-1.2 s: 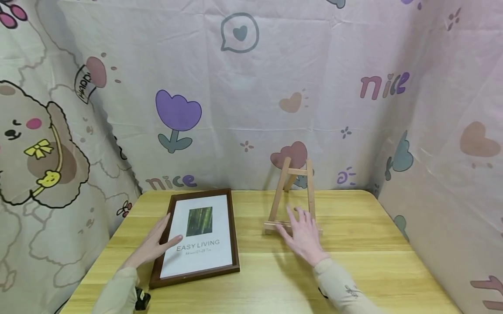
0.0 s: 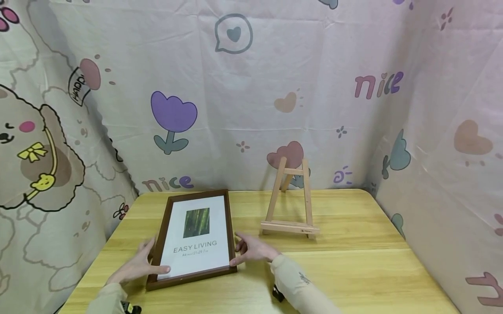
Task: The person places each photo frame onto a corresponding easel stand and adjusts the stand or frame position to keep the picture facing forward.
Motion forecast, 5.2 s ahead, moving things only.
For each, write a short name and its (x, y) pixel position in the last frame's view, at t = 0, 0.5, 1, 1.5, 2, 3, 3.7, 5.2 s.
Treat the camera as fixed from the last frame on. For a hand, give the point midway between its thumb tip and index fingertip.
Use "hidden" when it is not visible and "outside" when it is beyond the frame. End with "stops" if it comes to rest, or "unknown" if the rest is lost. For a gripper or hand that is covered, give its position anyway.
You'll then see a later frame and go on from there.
brown wooden photo frame: (195, 235) (195, 236) (195, 236) (196, 232) (196, 226) (196, 219) (200, 209) (221, 190)
left hand: (154, 253) (153, 262) (152, 264) (152, 263) (152, 259) (157, 251) (159, 246) (184, 228)
right hand: (227, 249) (225, 264) (224, 262) (227, 253) (227, 249) (229, 244) (232, 237) (253, 222)

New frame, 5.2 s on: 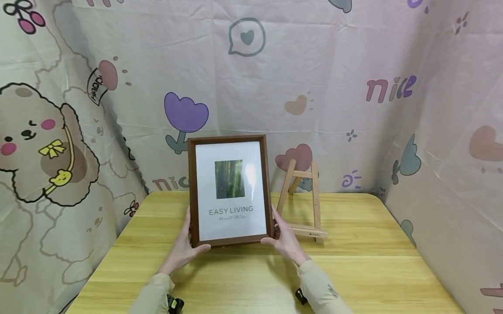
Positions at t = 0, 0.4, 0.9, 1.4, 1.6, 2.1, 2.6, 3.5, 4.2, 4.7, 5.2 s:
brown wooden photo frame: (230, 190) (239, 187) (255, 183) (270, 178) (275, 178) (290, 178) (299, 179) stops
light wooden easel stand: (299, 212) (299, 212) (299, 212) (299, 212) (299, 212) (299, 212) (299, 212) (299, 212) (299, 212) (294, 228) (295, 228)
left hand: (194, 227) (203, 223) (219, 219) (234, 212) (239, 211) (251, 209) (260, 208) (261, 210) stops
right hand: (261, 224) (271, 221) (286, 220) (301, 218) (305, 218) (318, 218) (326, 219) stops

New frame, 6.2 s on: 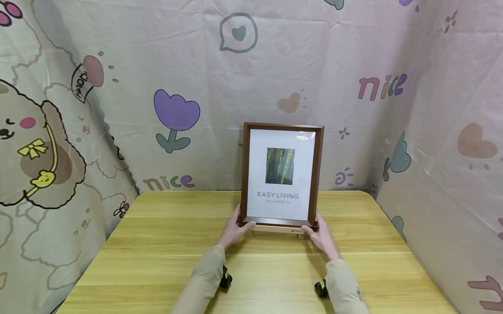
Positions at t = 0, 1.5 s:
brown wooden photo frame: (281, 175) (261, 175)
light wooden easel stand: (277, 229) (261, 229)
left hand: (241, 214) (225, 216)
right hand: (305, 218) (287, 215)

